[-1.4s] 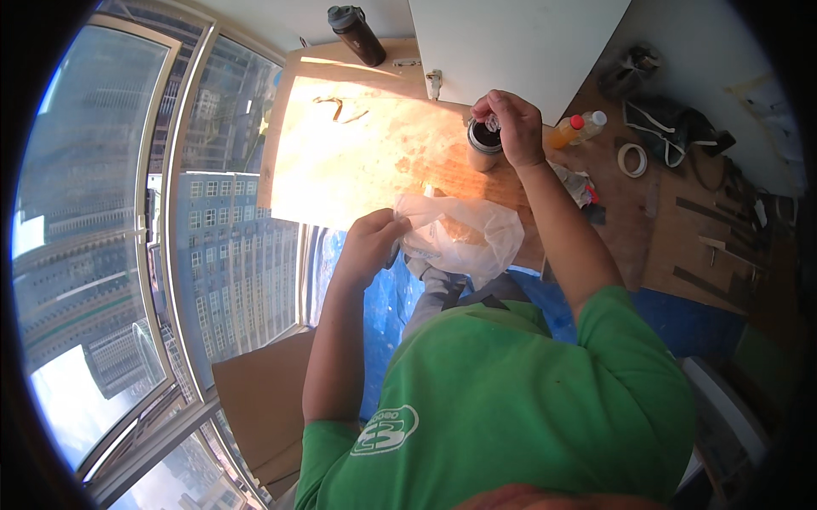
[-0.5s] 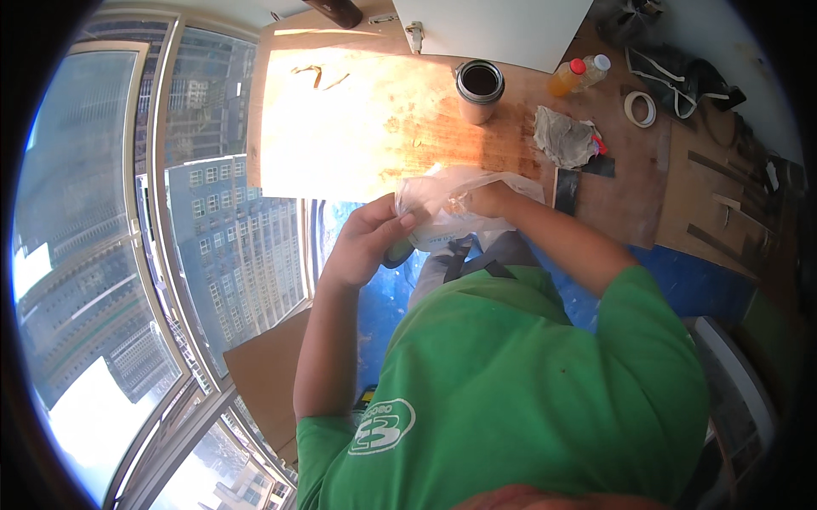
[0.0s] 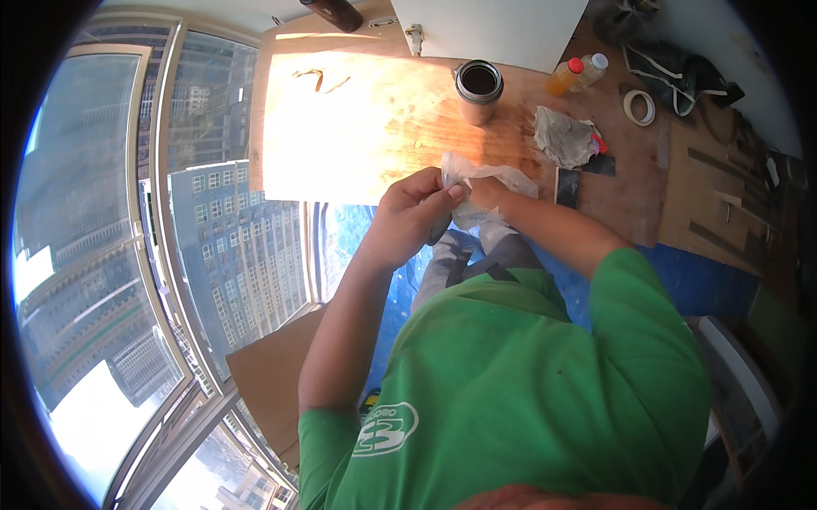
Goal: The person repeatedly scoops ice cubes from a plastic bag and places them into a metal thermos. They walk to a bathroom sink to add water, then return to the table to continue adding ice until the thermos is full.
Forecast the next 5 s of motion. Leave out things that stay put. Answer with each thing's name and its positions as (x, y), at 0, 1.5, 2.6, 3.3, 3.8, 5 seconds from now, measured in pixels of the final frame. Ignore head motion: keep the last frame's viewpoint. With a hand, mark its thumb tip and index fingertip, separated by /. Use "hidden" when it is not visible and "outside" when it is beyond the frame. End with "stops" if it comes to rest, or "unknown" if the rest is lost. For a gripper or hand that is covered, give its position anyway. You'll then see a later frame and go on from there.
translucent plastic bag: (485, 194) (484, 191) (425, 187) (419, 182) (412, 184) (441, 185)
round thermos lid: (439, 228) (464, 201) (379, 206) (371, 191) (370, 195) (372, 206)
handful of ice cubes: hidden hidden (460, 188) (463, 183) (452, 172) (490, 62)
left hand: (456, 190)/(465, 192) (472, 155)/(478, 169) (378, 164)/(387, 170) (367, 154)/(374, 161) (364, 160)/(372, 164) (365, 167)/(372, 172)
right hand: (463, 200)/(459, 191) (441, 174)/(428, 180) (451, 162)/(442, 173) (467, 153)/(457, 165) (457, 136)/(446, 148) (482, 25)/(483, 40)

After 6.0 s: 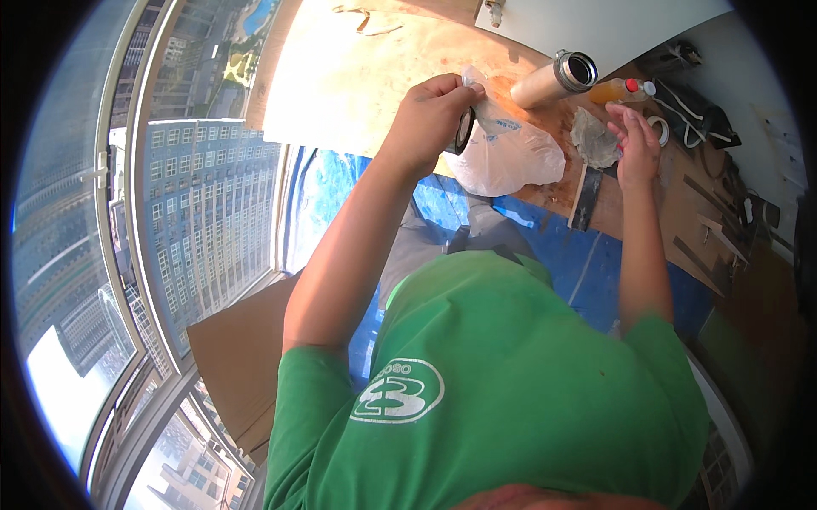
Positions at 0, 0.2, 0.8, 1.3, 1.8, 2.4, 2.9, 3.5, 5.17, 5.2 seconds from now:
translucent plastic bag: (500, 150) (485, 148) (464, 154) (493, 165) (490, 232) (606, 331) (655, 373) (710, 371) (742, 383) (741, 383)
round thermos lid: (462, 130) (464, 120) (431, 134) (415, 190) (414, 302) hidden hidden hidden hidden hidden
left hand: (478, 90)/(482, 98) (479, 80)/(486, 89) (456, 97)/(455, 111) (451, 160)/(448, 169) (424, 267)/(425, 268) (591, 353)/(588, 347) (647, 374)/(645, 367) (723, 382)/(721, 376) (745, 401)/(744, 400) (745, 401)/(744, 400)
right hand: (631, 112)/(615, 105) (615, 215)/(610, 210) (593, 270)/(604, 266) (533, 197)/(541, 191) (549, 242)/(572, 238) (610, 333)/(621, 340) (655, 381)/(673, 369) (701, 375)/(708, 373) (739, 370)/(738, 367) (738, 370)/(738, 367)

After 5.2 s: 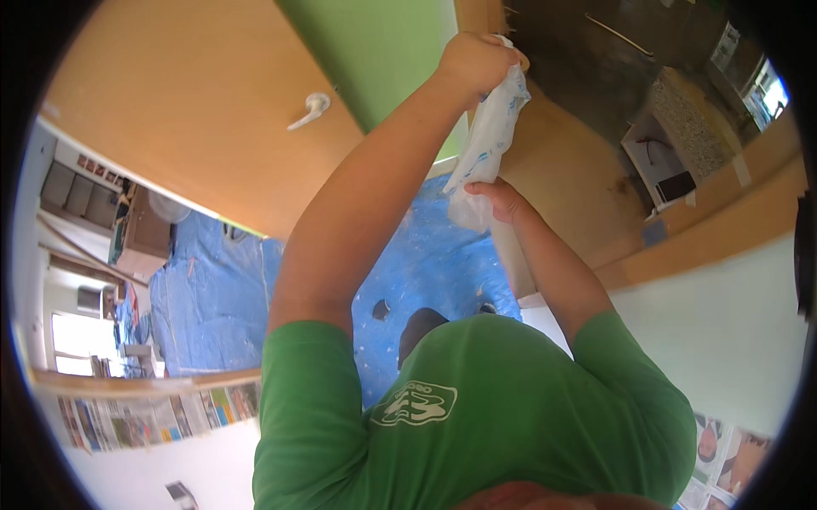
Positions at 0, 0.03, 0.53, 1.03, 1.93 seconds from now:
translucent plastic bag: (488, 143) (490, 137) (558, 62) (643, 59) (733, 89)
round thermos lid: hidden hidden (556, 10) (648, 19) (738, 60)
left hand: (522, 64)/(520, 69) (519, 56)/(517, 60) (582, 1)/(582, 6) (666, 17)/(666, 20) unknown
right hand: (471, 190)/(462, 179) (472, 181)/(462, 172) (530, 115)/(531, 101) (622, 95)/(616, 92) (721, 105)/(718, 104)

